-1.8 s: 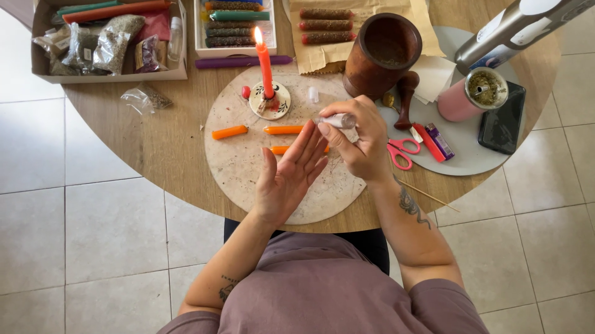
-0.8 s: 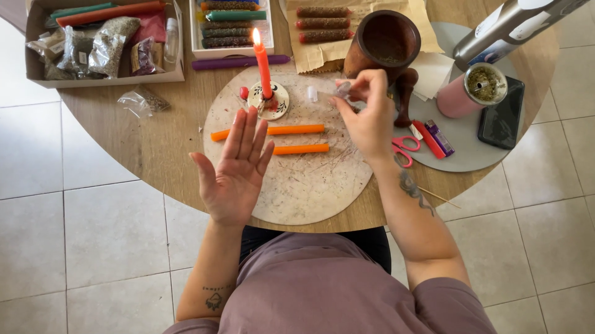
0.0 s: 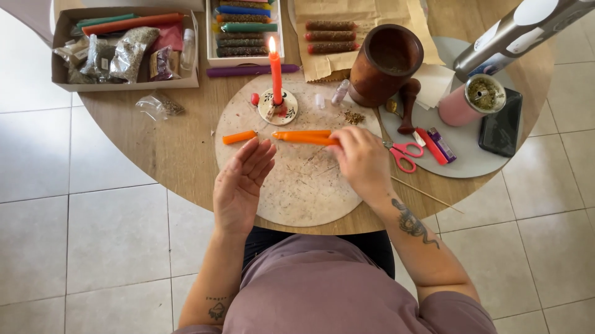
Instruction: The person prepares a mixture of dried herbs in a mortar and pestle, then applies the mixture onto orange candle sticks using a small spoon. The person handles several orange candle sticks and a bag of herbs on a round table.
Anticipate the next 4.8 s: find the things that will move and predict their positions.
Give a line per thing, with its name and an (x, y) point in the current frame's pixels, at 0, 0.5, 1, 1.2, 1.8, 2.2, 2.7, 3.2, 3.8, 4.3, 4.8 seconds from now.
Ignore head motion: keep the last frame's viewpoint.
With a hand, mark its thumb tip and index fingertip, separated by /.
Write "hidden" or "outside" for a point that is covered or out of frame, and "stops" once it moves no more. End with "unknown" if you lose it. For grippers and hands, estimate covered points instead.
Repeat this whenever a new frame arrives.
long orange candle: (311, 140) (288, 162) (308, 157) (309, 159) (316, 169) (328, 179) (335, 180) (330, 183) (317, 160) (304, 160) (307, 173)
left hand: (234, 163)/(253, 141) (298, 171)/(296, 154) (272, 166)/(254, 130) (316, 183)/(342, 171) (313, 172)/(308, 154) (320, 188)/(314, 180) (337, 178)/(337, 167) (333, 182)/(336, 177) (277, 147)/(292, 136) (257, 135)/(281, 136) (307, 166)/(313, 169)
right hand: (326, 148)/(331, 139) (303, 180)/(305, 166) (335, 171)/(317, 188) (343, 174)/(331, 196) (345, 175)/(338, 189) (347, 186)/(340, 177) (351, 173)/(351, 204) (342, 171)/(354, 200) (327, 189)/(341, 175) (339, 176)/(325, 186) (335, 178)/(333, 200)

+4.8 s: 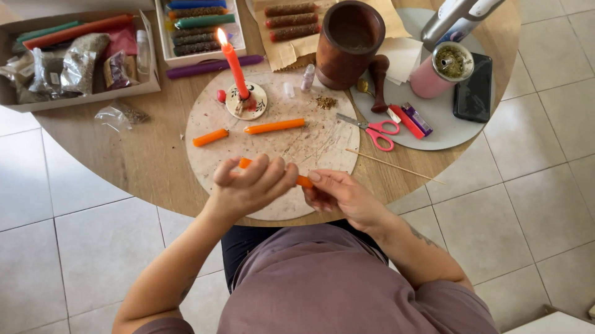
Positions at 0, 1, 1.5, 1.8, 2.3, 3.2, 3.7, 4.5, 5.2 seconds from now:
small clear bottle: (308, 77) (308, 77) (308, 77) (308, 77) (308, 77) (309, 80) (255, 61) stops
long orange candle: (276, 173) (285, 166) (271, 173) (279, 174) (287, 166) (278, 153) (275, 153) (280, 152) (280, 153)
left hand: (281, 165)/(287, 166) (287, 165)/(289, 159) (297, 171)/(296, 165) (301, 179)/(297, 171) (280, 168)/(281, 156) (258, 160)/(256, 151) (255, 156)/(254, 150) (258, 162)/(256, 152) (258, 162)/(257, 152)
right hand: (312, 172)/(312, 194) (308, 167)/(307, 170) (300, 180)/(304, 170) (305, 174)/(302, 171) (318, 164)/(317, 162) (304, 96)/(315, 75) (251, 73)/(257, 68) (368, 110)/(371, 109) (388, 102)/(387, 87)

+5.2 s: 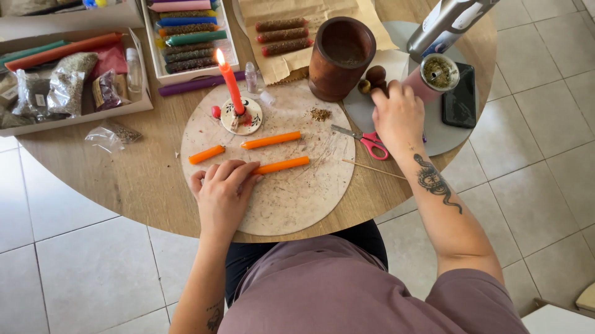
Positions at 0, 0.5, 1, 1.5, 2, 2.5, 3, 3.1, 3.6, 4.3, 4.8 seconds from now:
small gold spoon with white handle: (366, 89) (368, 95) (399, 89) hidden hidden hidden hidden hidden hidden (361, 40) (357, 51)
wooden pestle: (377, 83) (385, 80) (379, 98) stops
right hand: (380, 111)/(378, 97) (376, 102)/(381, 92) (403, 86)/(405, 83) unknown

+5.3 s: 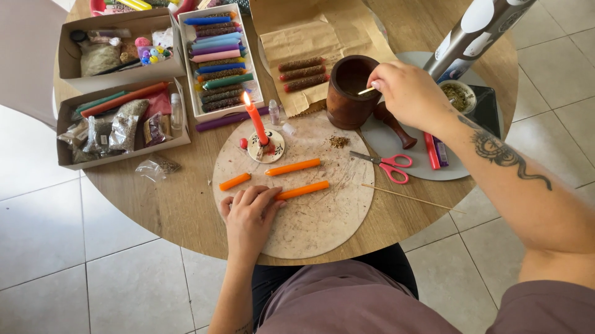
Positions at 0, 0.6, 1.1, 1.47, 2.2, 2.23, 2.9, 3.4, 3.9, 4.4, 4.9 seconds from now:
small gold spoon with white handle: (367, 91) (374, 87) (350, 123) (305, 178) (302, 178) (303, 178) (313, 178) (323, 176) (332, 175) (338, 174) (339, 175)
right hand: (377, 80)/(372, 85) (393, 83)/(385, 83) (367, 123)/(359, 123) (309, 177)/(305, 175) (309, 178)/(298, 175) (310, 177)/(299, 173) (321, 178)/(310, 175) (331, 175)/(319, 170) (340, 176)/(329, 171) (346, 176)/(335, 171) (347, 177)/(336, 173)

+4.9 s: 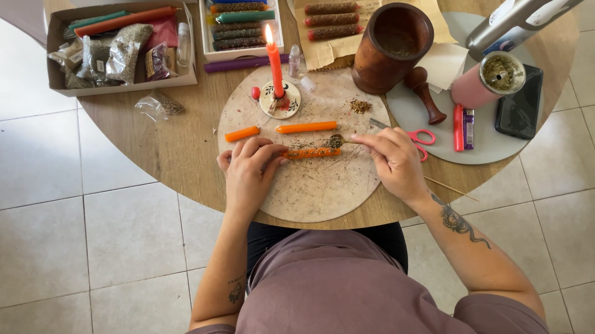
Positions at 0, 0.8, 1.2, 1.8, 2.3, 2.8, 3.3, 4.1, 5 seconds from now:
small gold spoon with white handle: (357, 142) (323, 148) (316, 145) (342, 147) (358, 146) (347, 148) (326, 148) (327, 148) (354, 147)
right hand: (366, 145)/(354, 140) (332, 147)/(317, 141) (326, 145)/(309, 137) (355, 148)/(338, 142) (369, 149)/(355, 142) (359, 151)/(344, 144) (340, 149)/(320, 144) (344, 148)/(319, 141) (370, 150)/(350, 144)

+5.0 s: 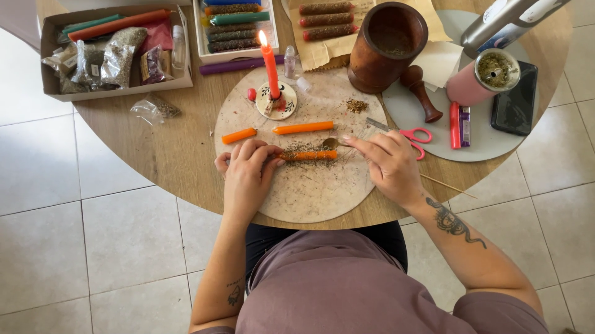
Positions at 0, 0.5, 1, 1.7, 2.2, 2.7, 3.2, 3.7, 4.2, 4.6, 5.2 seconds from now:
small gold spoon with white handle: (351, 146) (346, 149) (369, 109) (405, 43) (381, 105) (355, 146) (346, 145) (337, 149) (325, 147) (342, 147) (357, 153)
right hand: (367, 149)/(347, 143) (363, 151)/(340, 145) (400, 86)/(383, 80) (414, 43)/(404, 45) (392, 110)/(382, 107) (364, 149)/(351, 140) (356, 150)/(343, 144) (348, 149)/(330, 142) (345, 146)/(320, 142) (358, 150)/(338, 144) (376, 157)/(354, 151)

